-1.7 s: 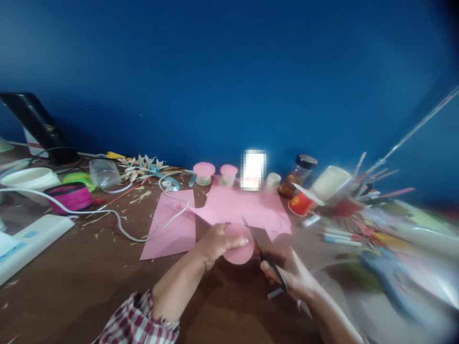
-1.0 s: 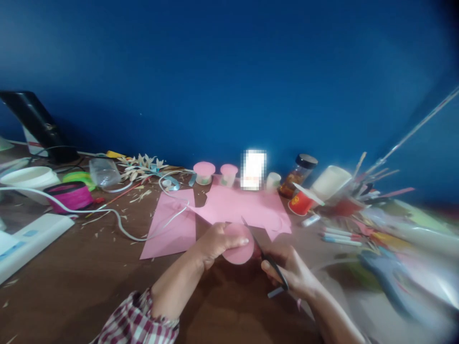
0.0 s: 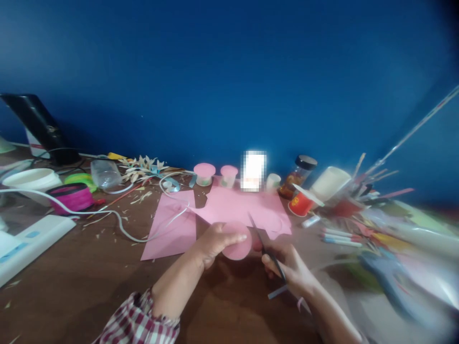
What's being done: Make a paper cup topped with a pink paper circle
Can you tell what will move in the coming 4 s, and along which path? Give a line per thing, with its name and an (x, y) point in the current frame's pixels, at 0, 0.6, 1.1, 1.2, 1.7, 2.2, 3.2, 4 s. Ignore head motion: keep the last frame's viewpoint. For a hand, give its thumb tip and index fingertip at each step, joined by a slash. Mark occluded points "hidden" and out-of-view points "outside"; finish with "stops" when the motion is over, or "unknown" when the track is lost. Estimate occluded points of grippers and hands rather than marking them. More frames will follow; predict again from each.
pink paper circle: (236, 241) (229, 222) (221, 210) (218, 212) (190, 245) (144, 283) (202, 242) (240, 234)
black-handled scissors: (266, 251) (270, 244) (274, 241) (267, 239) (268, 266) (240, 289) (231, 263) (244, 270)
left hand: (247, 234)/(244, 231) (237, 221)/(232, 217) (224, 210)/(221, 213) (222, 210)/(219, 212) (189, 245)/(186, 257) (144, 288)/(137, 294) (214, 244)/(215, 238) (235, 237)/(240, 236)
right hand: (262, 254)/(256, 255) (260, 253)/(263, 236) (267, 246)/(267, 224) (267, 245)/(269, 224) (257, 268)/(254, 262) (248, 298)/(250, 275) (248, 276)/(235, 261) (249, 250)/(251, 235)

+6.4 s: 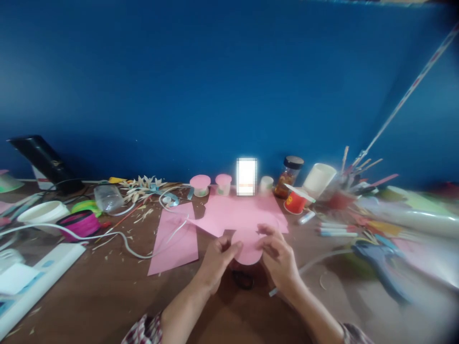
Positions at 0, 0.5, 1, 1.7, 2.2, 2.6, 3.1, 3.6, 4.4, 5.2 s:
pink paper circle: (247, 247) (223, 227) (197, 213) (201, 220) (225, 245) (225, 251) (226, 244) stops
black-handled scissors: (242, 274) (233, 269) (237, 259) (252, 248) (248, 242) (238, 250) (230, 260) (238, 264) stops
white paper cup: (320, 179) (320, 179) (320, 179) (320, 179) (320, 179) (320, 179) (320, 179) (320, 179) (320, 178) (333, 166)
left hand: (242, 239)/(244, 243) (221, 227)/(218, 230) (203, 217)/(196, 219) (202, 217)/(196, 221) (223, 247)/(224, 238) (221, 249)/(215, 238) (215, 227)/(213, 219) (232, 238)/(224, 219) (233, 237)/(229, 221) (233, 238)/(231, 223)
right hand: (262, 250)/(256, 251) (240, 281)/(237, 264) (245, 266)/(241, 257) (258, 247)/(249, 238) (253, 246)/(247, 237) (246, 255)/(239, 248) (237, 272)/(234, 262) (305, 301)/(294, 289) (321, 176)/(320, 169) (339, 163)/(340, 167)

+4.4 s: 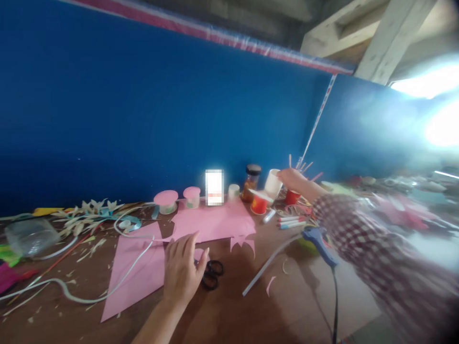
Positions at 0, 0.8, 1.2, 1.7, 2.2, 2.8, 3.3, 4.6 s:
white paper cup: (274, 182) (281, 171) (289, 149) (213, 256) (188, 245) (193, 244) (200, 245) (204, 249)
white marker with green end: (261, 195) (261, 195) (261, 195) (261, 195) (261, 195) (261, 195) (263, 195) (231, 236)
left hand: (204, 248)/(199, 233) (204, 249)/(201, 235) (204, 250)/(200, 235) (217, 266)/(205, 240) (203, 247)/(194, 242) (205, 248)/(196, 242) (207, 251)/(194, 239) (211, 253)/(183, 230)
right hand: (274, 180)/(274, 174) (285, 168)/(286, 171) (294, 156)/(291, 157) (220, 274)/(223, 277) (272, 214)/(266, 210) (267, 196)/(266, 194) (264, 200)/(265, 196) (230, 241)/(226, 242)

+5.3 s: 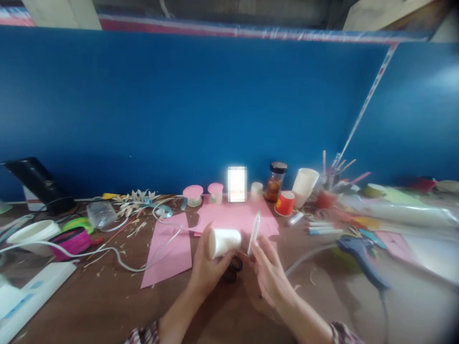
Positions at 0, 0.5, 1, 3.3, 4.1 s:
white paper cup: (225, 243) (230, 240) (230, 243) (223, 230) (226, 229)
white marker with green end: (254, 234) (257, 232) (260, 230) (265, 229) hidden
left hand: (229, 247)/(212, 223) (228, 247)/(219, 231) (234, 253)/(228, 232) (220, 230)/(224, 228) (215, 227)/(226, 231)
right hand: (253, 241)/(249, 236) (255, 239)/(250, 232) (258, 236)/(254, 230) (258, 229)/(259, 237) unknown

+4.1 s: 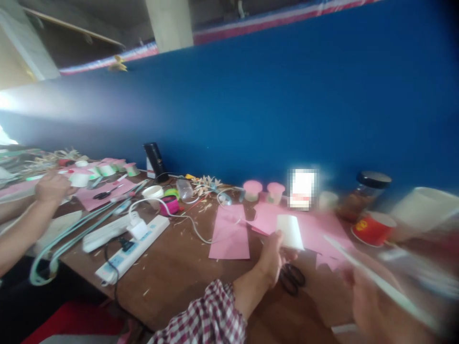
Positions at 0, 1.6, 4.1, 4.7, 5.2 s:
white paper cup: (290, 233) (296, 242) hidden hidden hidden
left hand: (279, 227)/(288, 235) (286, 235)/(294, 239) unknown

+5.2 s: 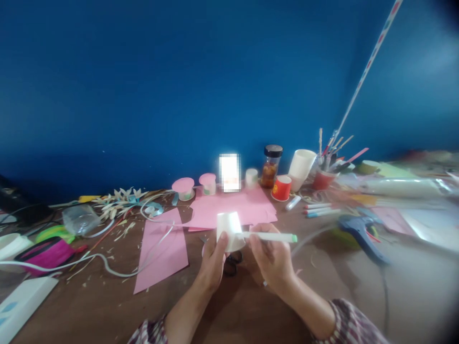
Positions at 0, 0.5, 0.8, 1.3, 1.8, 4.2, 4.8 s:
white marker with green end: (268, 236) (268, 236) (268, 235) (272, 230) (274, 229) (269, 237) (275, 235)
right hand: (251, 235)/(250, 238) (251, 234)/(251, 237) (252, 234)/(252, 237) (259, 227)/(257, 235) (261, 225)/(259, 232) (252, 236)/(251, 237) (258, 232)/(257, 236)

